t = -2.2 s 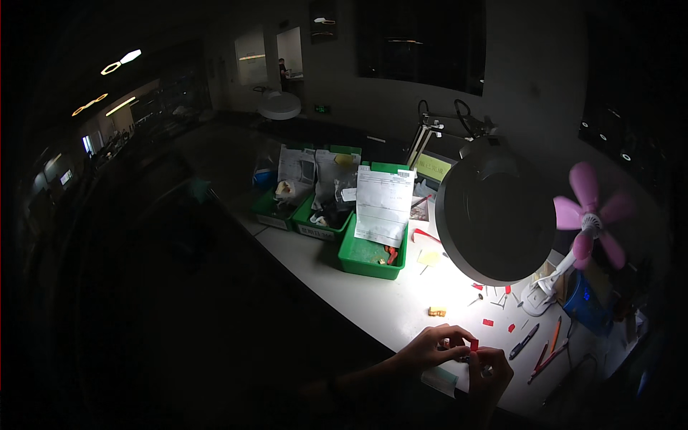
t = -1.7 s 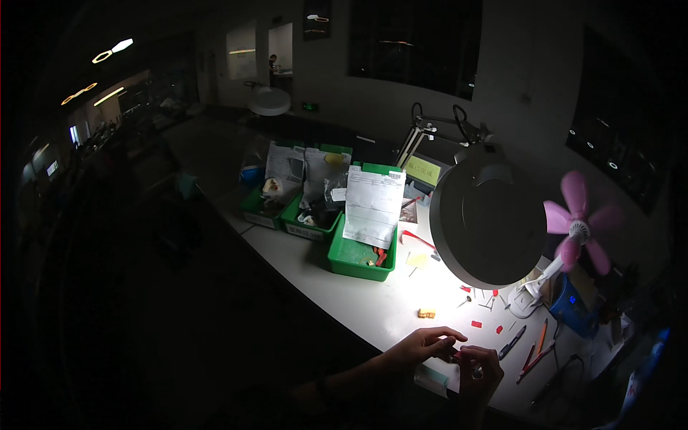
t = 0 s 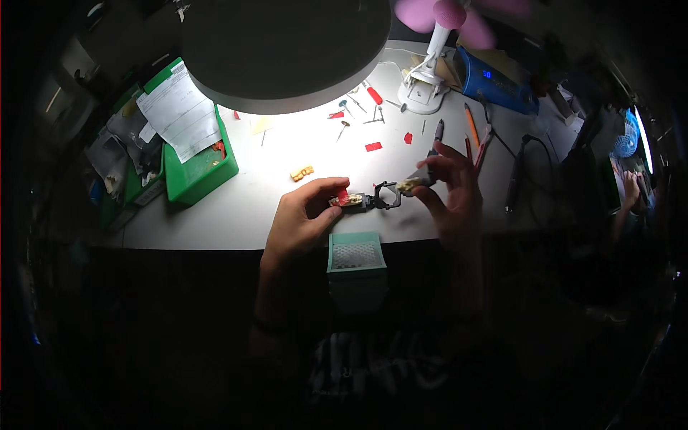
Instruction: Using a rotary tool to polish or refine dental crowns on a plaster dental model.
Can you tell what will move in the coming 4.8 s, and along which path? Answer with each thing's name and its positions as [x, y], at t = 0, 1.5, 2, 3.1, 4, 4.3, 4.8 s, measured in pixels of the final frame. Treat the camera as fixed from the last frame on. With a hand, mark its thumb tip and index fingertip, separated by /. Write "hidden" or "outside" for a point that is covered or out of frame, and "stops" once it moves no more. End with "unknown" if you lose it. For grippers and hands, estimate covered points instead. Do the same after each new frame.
black hinged articulator with dental models: [385, 196] hidden hidden hidden [359, 156] [354, 190] [377, 180]
left hand: [340, 212]/[346, 183] [450, 214]/[462, 206] [400, 192]/[411, 186] [381, 182]/[387, 178] [302, 165]/[306, 163] [249, 167]/[253, 166] [279, 135]/[282, 136]
right hand: [406, 192]/[426, 150] [336, 166]/[336, 154] [327, 170]/[331, 155] [331, 168]/[333, 155] [352, 166]/[360, 142] [398, 168]/[427, 134] [401, 169]/[405, 167]

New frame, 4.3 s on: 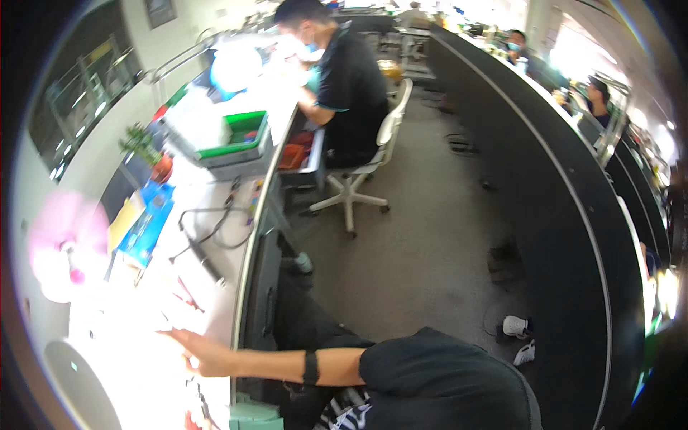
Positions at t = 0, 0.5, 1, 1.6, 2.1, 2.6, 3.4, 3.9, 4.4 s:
black hinged articulator with dental models: [201, 402] [195, 384] stops
black rotary handpiece: [206, 263] [206, 263] [206, 263] [206, 263] [199, 249] [148, 327] [175, 383] [172, 356] [179, 334]
left hand: outside outside [142, 426]/[146, 425] outside outside [158, 396]/[165, 402] [197, 422]/[195, 419] outside/[176, 429] [162, 400]/[161, 401]
right hand: [189, 363]/[163, 334] [191, 359]/[190, 355] [188, 360]/[188, 354] [184, 310]/[183, 302] [206, 268]/[209, 253] [153, 367]/[153, 357] [177, 413]/[182, 411] [175, 343]/[176, 345] [180, 307]/[178, 319]

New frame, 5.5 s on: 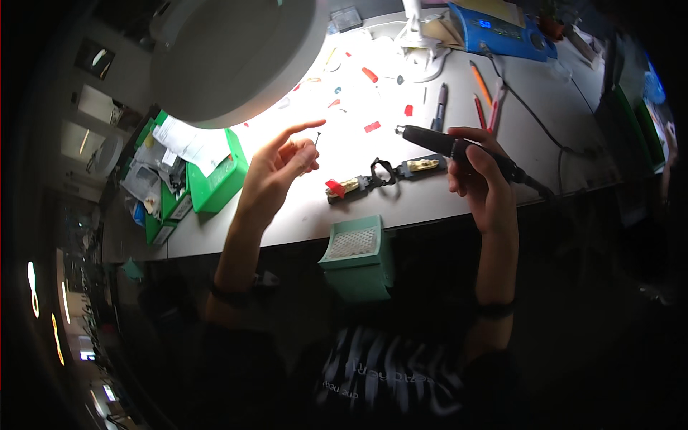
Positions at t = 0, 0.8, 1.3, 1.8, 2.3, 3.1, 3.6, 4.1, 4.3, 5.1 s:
black rotary handpiece: [459, 149] [394, 188] [351, 192] [362, 195] [350, 192] [365, 188] [365, 186] [354, 184] [366, 182] [358, 199]
polishing bur with green tip: [317, 140] [304, 175] [306, 173] hidden hidden hidden hidden hidden hidden hidden
left hand: [314, 149]/[320, 126] [303, 185]/[299, 171] [303, 174]/[302, 160] [277, 173]/[279, 155] [290, 112]/[291, 99] [277, 93]/[283, 77] [270, 106]/[279, 89] [281, 107]/[293, 91] [290, 108]/[302, 92] [277, 159]/[293, 142]
right hand: [468, 144]/[446, 134] [407, 200]/[399, 164] [368, 210]/[360, 176] [339, 204]/[328, 176] [328, 195]/[317, 168] [336, 186]/[322, 166] [334, 187]/[321, 168] [325, 184]/[310, 160] [337, 180]/[318, 149] [324, 195]/[315, 148]

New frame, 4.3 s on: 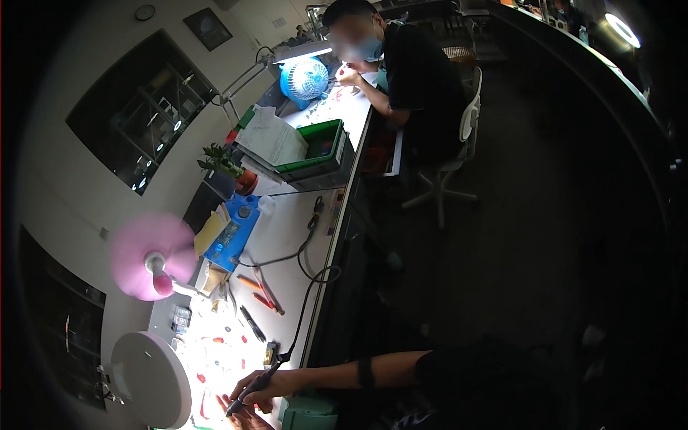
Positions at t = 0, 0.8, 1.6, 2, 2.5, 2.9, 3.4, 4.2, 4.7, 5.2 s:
black rotary handpiece: [252, 389] [263, 398] [249, 391] [253, 394] [247, 379] [242, 361] [260, 324] [257, 319] [255, 326] [264, 317]
left hand: [207, 391]/[204, 378] [232, 417]/[229, 404] [235, 407]/[233, 398] [233, 406]/[237, 397] [238, 408]/[238, 400] [239, 403]/[242, 399] [237, 403]/[236, 399] [235, 384]/[227, 378] [248, 409]/[237, 403] [250, 410]/[241, 403]
right hand: [247, 400]/[230, 396] [255, 410]/[229, 397] [247, 397]/[228, 390] [249, 400]/[228, 394] [245, 373]/[230, 372] [242, 348]/[233, 363] [254, 313]/[251, 327] [249, 312]/[244, 326] [250, 316]/[246, 329] [263, 297]/[255, 316]

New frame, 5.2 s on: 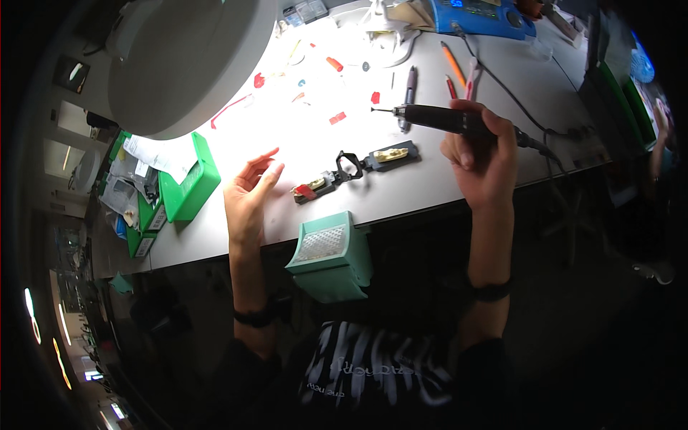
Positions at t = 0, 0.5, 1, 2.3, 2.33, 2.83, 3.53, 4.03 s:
red articulating paper strip: [304, 191] [304, 191] [266, 175] [264, 169] stops
black rotary handpiece: [457, 121] [465, 117] [465, 114] [433, 139] [432, 138] [441, 129] [371, 170] [372, 174]
polishing bur with green tip: [380, 110] [400, 101] [415, 98] [377, 125] [376, 125] [391, 102] [335, 176] [337, 182]
small ivory dental crown: hidden hidden [304, 190] [322, 178] [322, 177] [310, 176] [328, 181] [328, 184]
left hand: [279, 170]/[276, 151] [302, 185]/[303, 183] [292, 179]/[286, 164] [317, 182]/[311, 177] [317, 182]/[312, 177] [306, 184]/[301, 170] [325, 192]/[321, 174] [328, 198]/[319, 178]
right hand: [490, 108]/[448, 105] [503, 108]/[460, 99] [510, 107]/[462, 95] [445, 143]/[425, 119] [443, 143]/[424, 120] [465, 145]/[430, 108] [377, 172]/[352, 159] [377, 172]/[355, 163]

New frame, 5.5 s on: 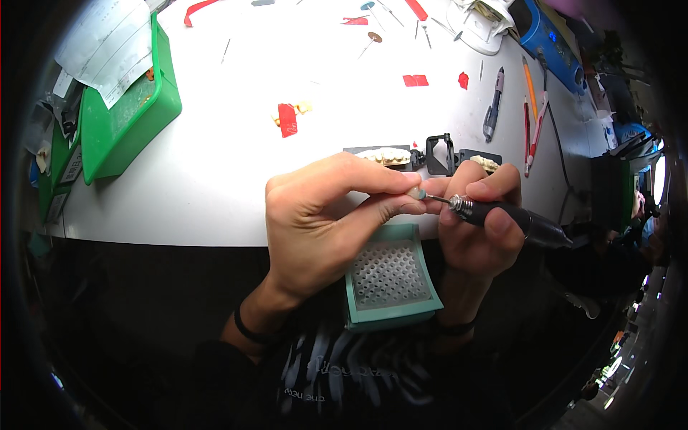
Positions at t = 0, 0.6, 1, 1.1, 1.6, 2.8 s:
small ivory dental crown: [414, 192] [413, 193] [413, 193] [411, 191] [410, 193] [390, 181]
left hand: [399, 202]/[405, 180] [402, 199]/[408, 182] [399, 200]/[408, 181] [397, 199]/[406, 179] [394, 200]/[404, 180] [383, 192]/[391, 156]
right hand: [501, 216]/[478, 190] [499, 215]/[478, 190] [501, 216]/[477, 194] [498, 213]/[474, 193] [496, 212]/[473, 194] [488, 208]/[457, 184]

